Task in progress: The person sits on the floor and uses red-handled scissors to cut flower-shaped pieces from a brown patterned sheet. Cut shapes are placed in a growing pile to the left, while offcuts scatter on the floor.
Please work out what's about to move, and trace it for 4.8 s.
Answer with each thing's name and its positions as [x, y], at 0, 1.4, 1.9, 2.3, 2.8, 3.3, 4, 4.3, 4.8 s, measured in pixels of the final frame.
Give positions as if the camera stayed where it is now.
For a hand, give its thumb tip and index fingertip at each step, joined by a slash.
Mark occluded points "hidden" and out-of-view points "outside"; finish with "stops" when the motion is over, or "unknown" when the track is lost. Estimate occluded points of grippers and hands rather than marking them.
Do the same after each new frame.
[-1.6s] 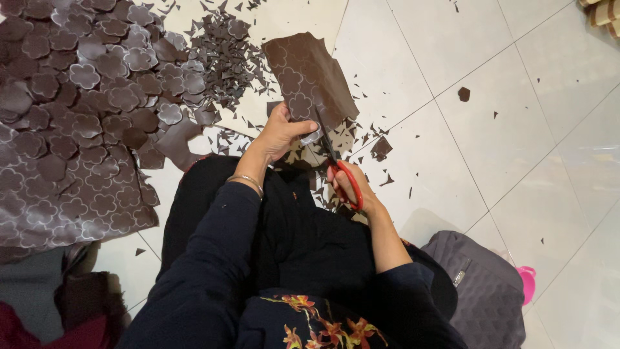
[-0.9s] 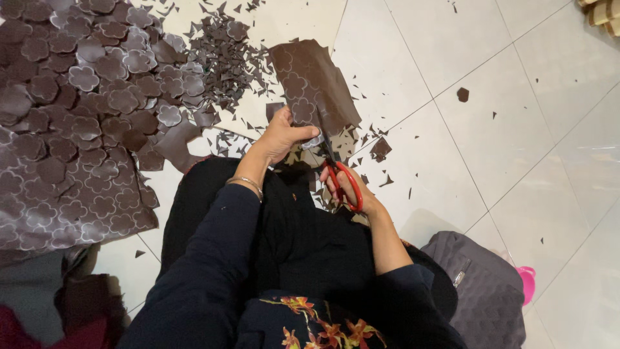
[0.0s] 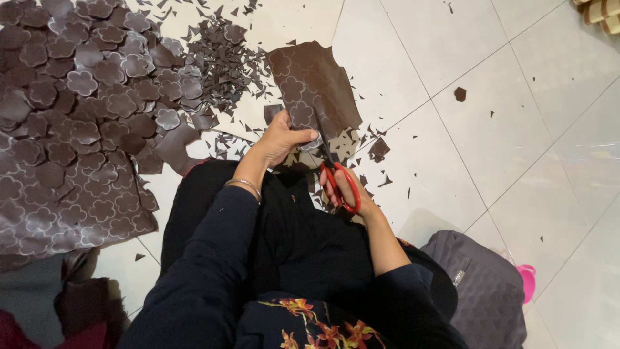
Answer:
brown flower-patterned sheet: [312, 89] [318, 99] [304, 97] [310, 100] [312, 101] [314, 102] [319, 109] [323, 113] [302, 112]
left hand: [314, 132]/[310, 112] [314, 142]/[313, 115] [305, 125]/[305, 110] [308, 131]/[303, 117] [308, 132]/[306, 117] [307, 134]/[308, 114] [307, 138]/[311, 121] [308, 142]/[310, 123] [300, 120]/[301, 109]

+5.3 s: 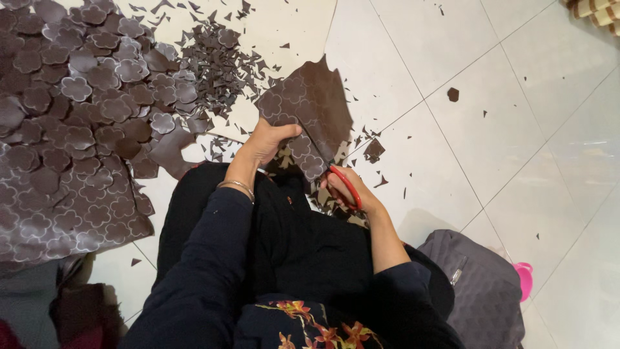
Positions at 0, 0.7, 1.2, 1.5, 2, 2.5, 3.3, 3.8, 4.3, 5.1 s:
brown flower-patterned sheet: [309, 114] [314, 118] [315, 118] [319, 119] [323, 122] [322, 125] [317, 125] [315, 126] [316, 131] [322, 130]
left hand: [298, 130]/[296, 108] [302, 135]/[300, 109] [302, 137]/[302, 111] [303, 140]/[304, 114] [305, 145]/[307, 122] [304, 148]/[306, 129] [295, 134]/[298, 123] [298, 135]/[301, 122] [295, 141]/[302, 91] [298, 143]/[305, 94]

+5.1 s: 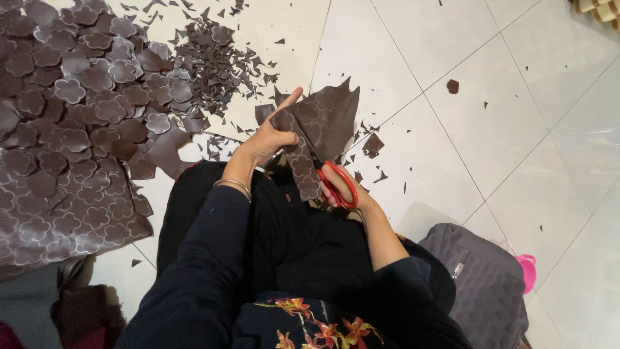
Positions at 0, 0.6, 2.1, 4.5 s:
brown flower-patterned sheet: [320, 126] [322, 126] [322, 128] [312, 86]
left hand: [296, 140]/[302, 90] [297, 143]/[300, 91] [298, 148]/[305, 99] [277, 100]/[276, 93]

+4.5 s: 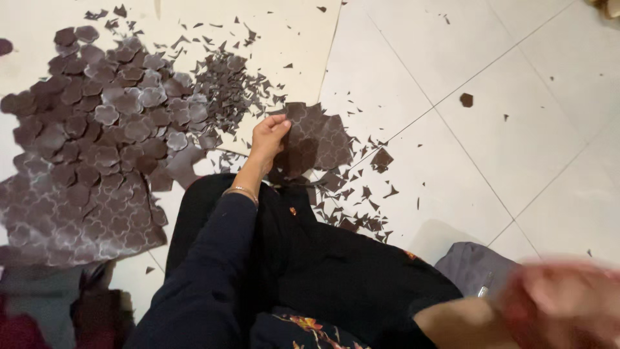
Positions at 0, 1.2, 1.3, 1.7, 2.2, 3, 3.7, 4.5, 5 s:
red-handled scissors: hidden [387, 153] [388, 149] [380, 150] [341, 168] [341, 166] stops
brown flower-patterned strip: [296, 131] [342, 152] [338, 146] [326, 125] [300, 111] [314, 121] stops
left hand: [291, 121]/[290, 115] [340, 165]/[342, 174] [342, 156]/[339, 171] [341, 134]/[351, 126] [317, 120]/[327, 106] [334, 131]/[334, 109] [335, 130]/[332, 105] stops

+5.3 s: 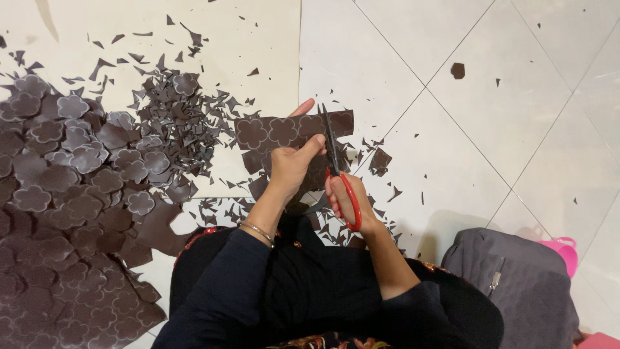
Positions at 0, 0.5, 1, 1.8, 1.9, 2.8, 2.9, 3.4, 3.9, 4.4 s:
red-handled scissors: [334, 167] [337, 165] [340, 164] [364, 152] [351, 157] [337, 165] [337, 163] [346, 160] [341, 163] [347, 157]
brown flower-patterned strip: [294, 129] [292, 127] [279, 127] [314, 137] [300, 126] [313, 125] [315, 125] [316, 122] [318, 121] [309, 112]
left hand: [321, 137]/[311, 102] [319, 136]/[308, 98] [318, 134]/[305, 97] [320, 147]/[329, 138] [309, 135]/[317, 135] [317, 131]/[323, 108] [310, 128]/[324, 108] [301, 117]/[325, 108] [315, 123]/[323, 107] [287, 112]/[313, 110]
right hand: [335, 174]/[331, 195] [336, 173]/[336, 197] [339, 169]/[336, 194] [347, 161]/[344, 165] [341, 165]/[332, 166] [331, 175]/[320, 177] [332, 174]/[322, 177] [341, 168]/[326, 172] [335, 172]/[322, 177] [341, 167]/[326, 175]

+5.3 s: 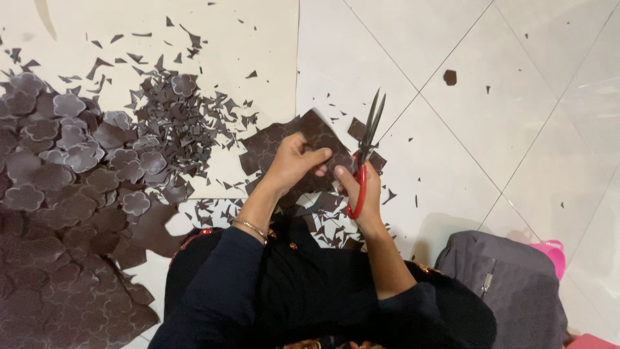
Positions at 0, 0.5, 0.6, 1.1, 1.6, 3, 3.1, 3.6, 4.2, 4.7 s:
red-handled scissors: [364, 153] [378, 160] [372, 155] [342, 165] stops
brown flower-patterned strip: [326, 141] [332, 156] [322, 142] [298, 121] [316, 129] stops
left hand: [330, 153]/[331, 148] [331, 151]/[333, 157] [325, 143]/[327, 147] [305, 122]/[307, 121] [323, 131]/[323, 110] [328, 138]/[327, 110] stops
right hand: [338, 167]/[343, 161] [350, 169]/[351, 164] [350, 167]/[348, 163] [335, 171]/[321, 173] [329, 179]/[317, 178] [340, 177]/[317, 178] [340, 178]/[317, 178] [344, 180]/[315, 181] [349, 182]/[325, 192] [348, 182]/[328, 193]

